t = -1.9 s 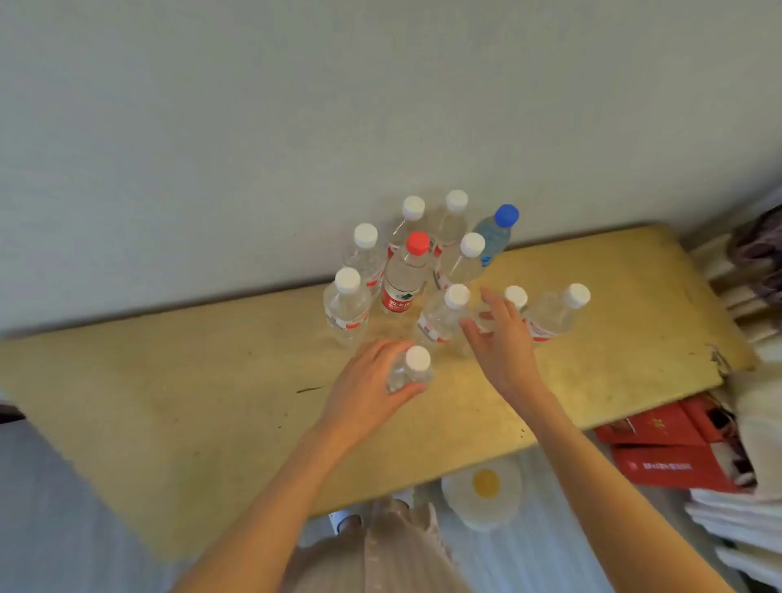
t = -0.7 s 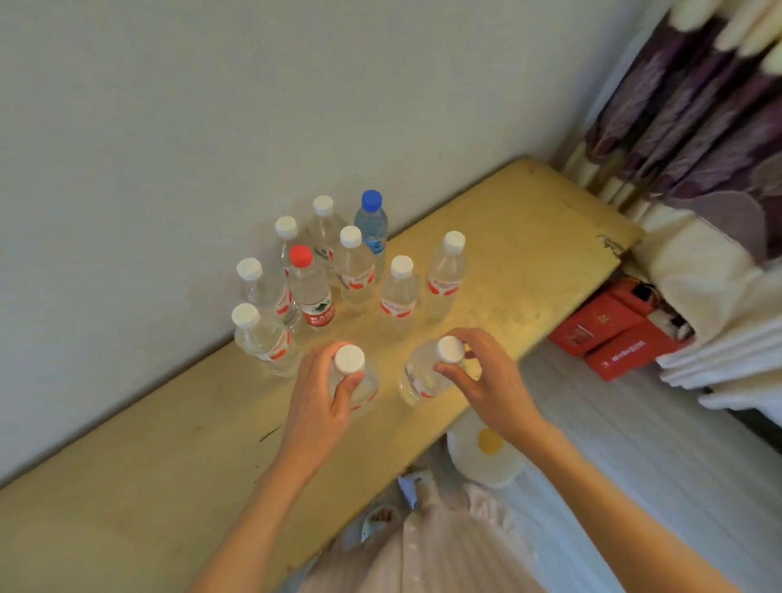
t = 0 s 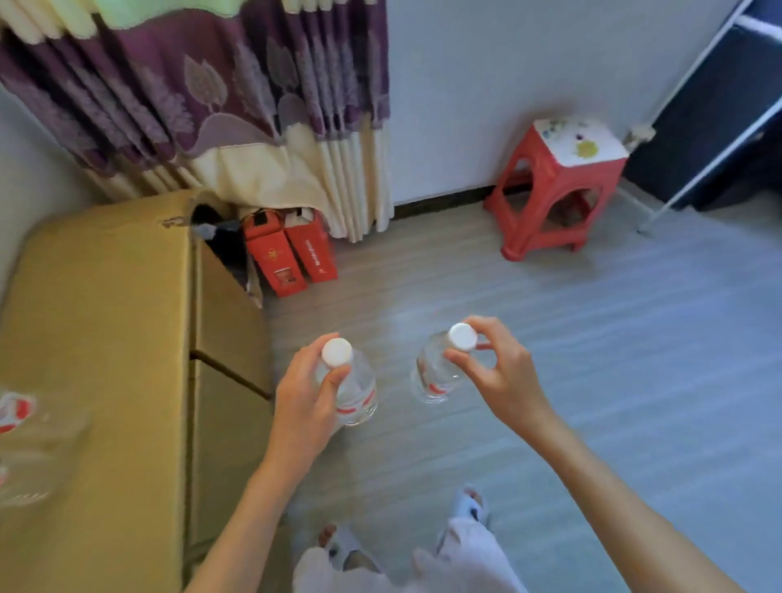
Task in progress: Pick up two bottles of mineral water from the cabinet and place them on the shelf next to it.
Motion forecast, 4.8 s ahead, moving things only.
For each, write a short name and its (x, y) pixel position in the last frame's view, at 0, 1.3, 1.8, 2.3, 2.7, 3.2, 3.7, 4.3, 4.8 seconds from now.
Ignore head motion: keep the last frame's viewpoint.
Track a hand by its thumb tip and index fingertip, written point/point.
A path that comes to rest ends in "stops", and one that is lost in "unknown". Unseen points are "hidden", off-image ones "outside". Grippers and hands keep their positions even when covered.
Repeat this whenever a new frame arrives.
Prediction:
white-capped water bottle with red label: (349, 388) outside outside outside outside outside outside outside outside
white-capped water bottle with red label: (442, 364) outside outside outside outside outside outside outside outside
left hand: (348, 364)/(342, 339) outside outside outside outside outside outside outside outside
right hand: (447, 348)/(456, 327) outside outside outside outside outside outside outside outside

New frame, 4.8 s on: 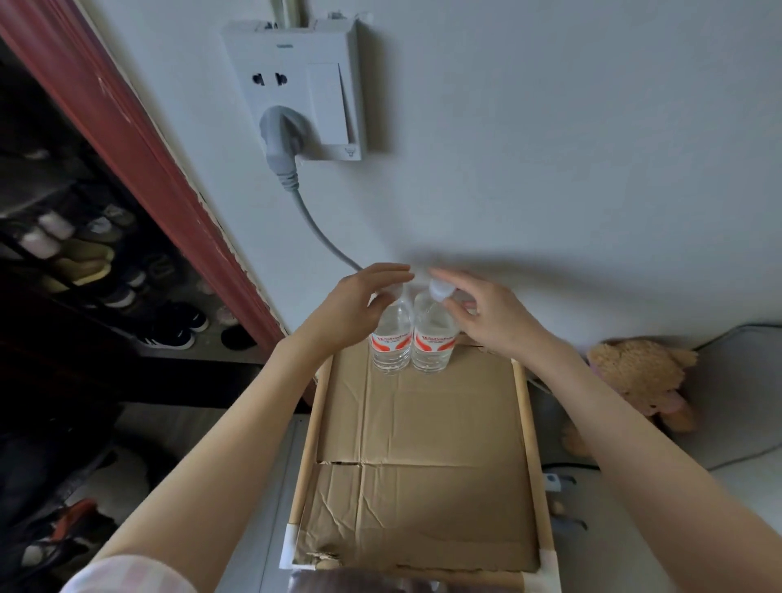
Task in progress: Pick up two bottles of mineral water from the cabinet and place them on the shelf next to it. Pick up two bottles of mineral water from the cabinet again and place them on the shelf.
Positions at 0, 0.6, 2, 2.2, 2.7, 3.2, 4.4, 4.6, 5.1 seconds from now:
left hand: (384, 293)/(410, 272) (380, 308)/(405, 279) (388, 356)/(364, 332) (390, 348)/(368, 326) (390, 351)/(371, 329) (395, 354)/(375, 327) outside unknown
right hand: (443, 296)/(429, 264) (442, 297)/(433, 270) (421, 356)/(440, 323) (416, 349)/(443, 322) (414, 355)/(449, 327) (414, 359)/(449, 328) outside outside unknown

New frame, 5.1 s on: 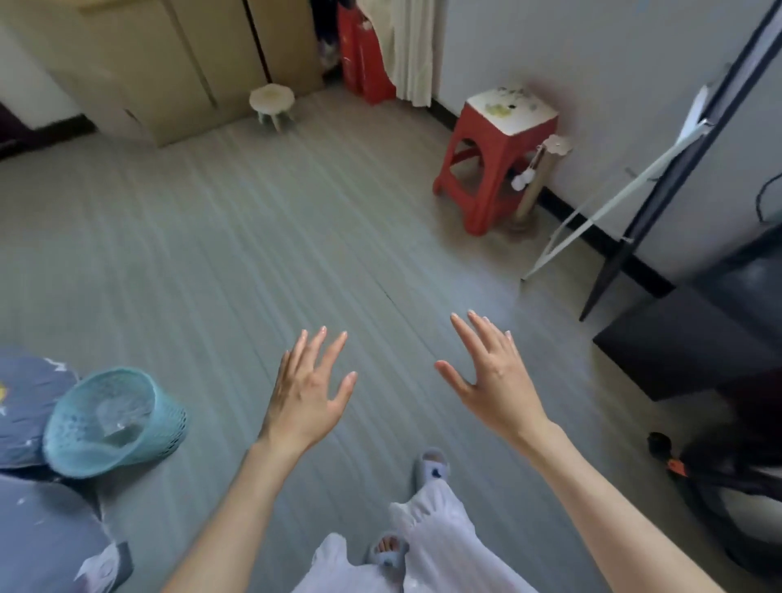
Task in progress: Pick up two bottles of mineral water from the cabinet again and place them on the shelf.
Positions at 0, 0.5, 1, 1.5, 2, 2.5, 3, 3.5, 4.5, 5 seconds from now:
left hand: (352, 373)/(339, 334) (287, 148)/(270, 134) (190, 50)/(177, 48) outside outside outside outside outside outside outside
right hand: (435, 361)/(453, 316) (335, 122)/(342, 105) (230, 28)/(237, 16) outside outside outside outside outside outside outside

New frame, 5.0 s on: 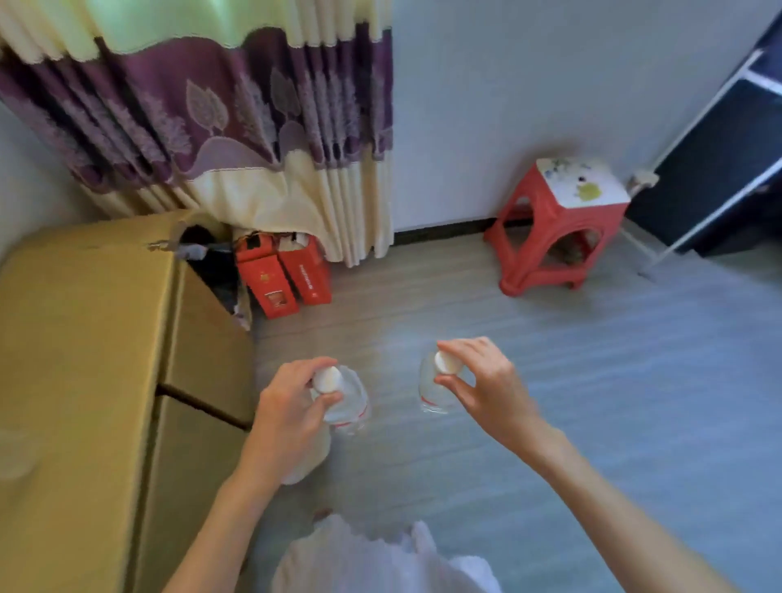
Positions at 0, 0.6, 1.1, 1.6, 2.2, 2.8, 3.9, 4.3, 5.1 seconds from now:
white-capped water bottle with red label: (343, 397) (706, 323) outside outside outside outside outside outside outside
white-capped water bottle with red label: (437, 381) (779, 375) outside outside outside outside outside outside outside
left hand: (340, 397)/(335, 367) (749, 305)/(759, 289) outside outside outside outside outside outside outside
right hand: (436, 373)/(439, 350) outside outside outside outside outside outside outside outside

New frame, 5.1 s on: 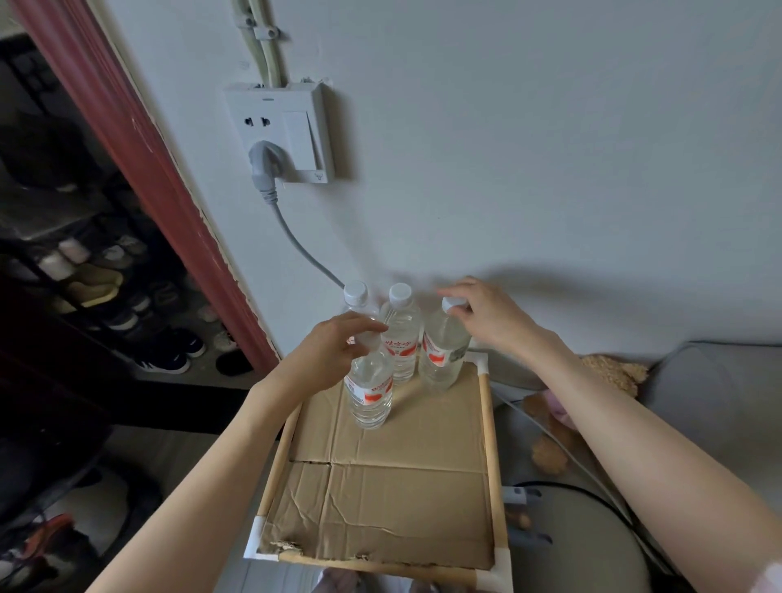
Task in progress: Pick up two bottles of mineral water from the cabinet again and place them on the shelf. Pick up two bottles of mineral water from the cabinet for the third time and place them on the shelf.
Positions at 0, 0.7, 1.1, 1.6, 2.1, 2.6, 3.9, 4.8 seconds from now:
white-capped water bottle with red label: (369, 384) (358, 387) (356, 383) (359, 378) (350, 371) (352, 366) (353, 371) hidden
left hand: (364, 344)/(387, 323) (362, 348)/(369, 320) (359, 344)/(364, 318) (387, 421)/(353, 376) (365, 405)/(345, 381) (367, 398)/(347, 373) (279, 559)/(242, 515) unknown
right hand: (449, 305)/(436, 285) (440, 305)/(439, 283) (435, 305)/(439, 286) (417, 375)/(445, 359) (422, 363)/(445, 353) (421, 364)/(445, 350) (336, 513)/(324, 452) unknown

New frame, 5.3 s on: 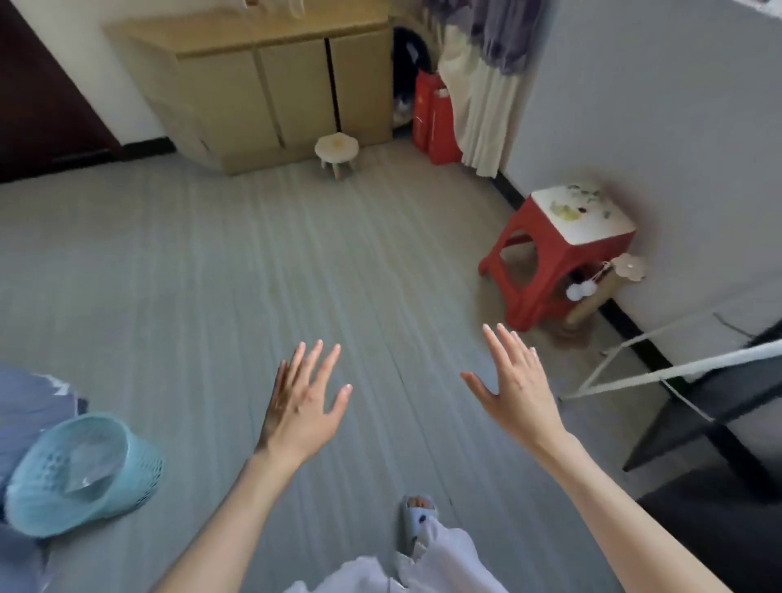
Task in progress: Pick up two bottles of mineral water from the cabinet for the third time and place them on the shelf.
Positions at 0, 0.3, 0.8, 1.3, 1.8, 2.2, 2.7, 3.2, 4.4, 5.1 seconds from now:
white-capped water bottle with red label: hidden hidden outside outside outside outside outside outside outside (337, 40)
white-capped water bottle with red label: hidden outside outside outside outside outside outside outside outside (327, 60)
left hand: (346, 386)/(334, 352) (303, 275)/(287, 262) (247, 119)/(235, 114) (252, 40)/(242, 40) outside outside outside outside outside (330, 7)/(339, 1)
right hand: (465, 373)/(489, 327) (390, 243)/(404, 216) (306, 109)/(315, 86) (300, 40)/(305, 20) (279, 0)/outside outside outside outside outside (318, 13)/(327, 19)

